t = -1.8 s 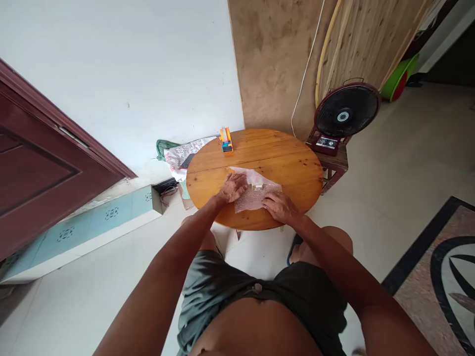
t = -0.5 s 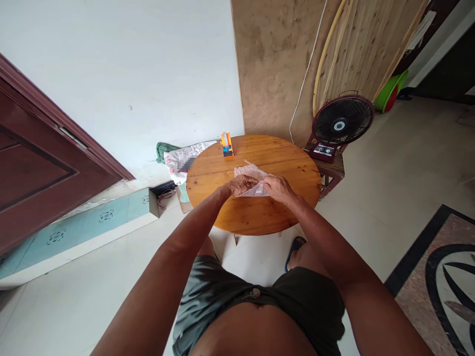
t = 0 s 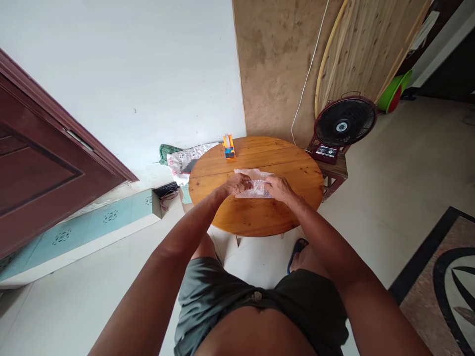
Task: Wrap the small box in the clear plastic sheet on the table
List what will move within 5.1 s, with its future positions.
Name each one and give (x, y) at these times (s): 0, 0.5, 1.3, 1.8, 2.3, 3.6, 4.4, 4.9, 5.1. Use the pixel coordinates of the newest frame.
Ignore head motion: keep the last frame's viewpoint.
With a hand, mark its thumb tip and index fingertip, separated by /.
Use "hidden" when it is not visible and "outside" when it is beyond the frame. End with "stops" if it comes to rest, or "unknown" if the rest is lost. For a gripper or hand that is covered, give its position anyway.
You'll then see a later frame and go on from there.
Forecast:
left hand: (253, 189)/(251, 189) (253, 186)/(251, 187) (262, 206)/(264, 190) (264, 204)/(265, 190) (265, 202)/(267, 190) (266, 192)/(265, 187) unknown
right hand: (263, 184)/(262, 186) (263, 182)/(262, 184) (264, 183)/(261, 184) (276, 185)/(280, 175) (270, 187)/(275, 188) (266, 181)/(268, 184) (263, 179)/(262, 181) (260, 189)/(254, 186) (259, 191)/(254, 186)

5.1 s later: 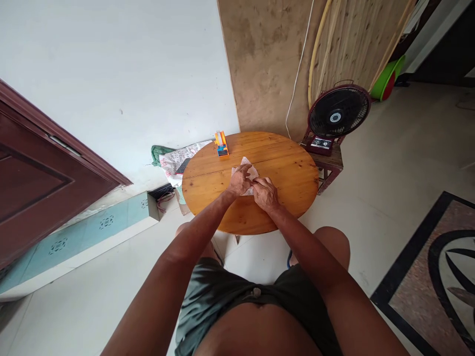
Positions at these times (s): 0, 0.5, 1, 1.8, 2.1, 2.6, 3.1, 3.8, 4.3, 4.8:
clear plastic sheet: (247, 174) (245, 184) (247, 181) (245, 180) (245, 180) (244, 178) (244, 177) (244, 176) (244, 176) (247, 172)

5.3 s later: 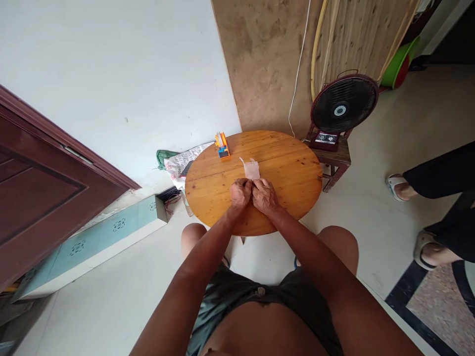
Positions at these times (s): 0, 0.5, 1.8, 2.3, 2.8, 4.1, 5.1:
clear plastic sheet: (252, 172) (251, 172) (252, 176) (251, 174) (253, 176) (253, 176) (253, 187)
left hand: (249, 181)/(252, 183) (250, 181)/(253, 187) (252, 190)/(256, 185) (252, 191)/(257, 186) (255, 190)/(257, 186) (259, 196)/(256, 185) (251, 193)/(253, 191)
right hand: (252, 190)/(247, 188) (254, 191)/(248, 188) (261, 175)/(258, 171) (254, 169)/(250, 167) (254, 169)/(259, 157) (249, 168)/(250, 166) (255, 186)/(251, 188)

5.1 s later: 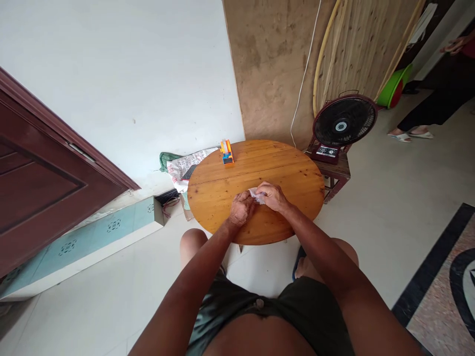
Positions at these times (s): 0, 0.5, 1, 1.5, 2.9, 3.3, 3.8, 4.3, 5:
left hand: (254, 202)/(256, 200) (255, 202)/(254, 188) (259, 197)/(257, 190) (259, 198)/(258, 186) (260, 198)/(257, 187) (260, 196)/(256, 186) (253, 191)/(250, 184) (257, 198)/(254, 185) (256, 198)/(255, 186)
right hand: (258, 194)/(255, 196) (260, 199)/(254, 202) (261, 193)/(255, 193) (264, 191)/(255, 188) (262, 196)/(257, 193) (262, 197)/(261, 180) (259, 199)/(263, 179) (260, 197)/(262, 180) (260, 196)/(260, 182)

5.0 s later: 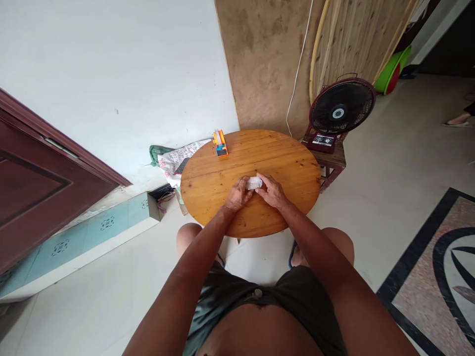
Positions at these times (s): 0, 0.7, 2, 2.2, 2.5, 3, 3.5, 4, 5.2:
left hand: (252, 190)/(250, 178) (254, 191)/(250, 177) (247, 190)/(249, 187) (235, 181)/(239, 179) (231, 180)/(237, 179) (231, 177)/(239, 183) (234, 178)/(240, 183) (240, 181)/(245, 183) (256, 194)/(252, 180)
right hand: (256, 189)/(256, 174) (256, 188)/(256, 173) (256, 196)/(251, 179) (252, 199)/(251, 176) (256, 190)/(258, 172) (261, 184)/(260, 173) (255, 194)/(254, 179) (255, 192)/(252, 180) (259, 182)/(256, 177)

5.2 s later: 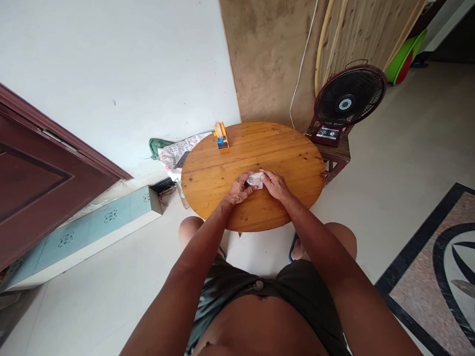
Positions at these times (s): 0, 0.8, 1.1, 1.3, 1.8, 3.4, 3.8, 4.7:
left hand: (258, 188)/(254, 174) (259, 188)/(252, 172) (257, 189)/(253, 175) (253, 187)/(255, 176) (255, 194)/(257, 181) (256, 183)/(247, 167) (241, 177)/(238, 167) (254, 182)/(249, 172)
right hand: (261, 175)/(258, 171) (260, 185)/(256, 184) (258, 184)/(257, 186) (260, 180)/(259, 181) (260, 180)/(260, 181) (252, 153)/(257, 152) (257, 175)/(260, 165) (260, 169)/(260, 170)

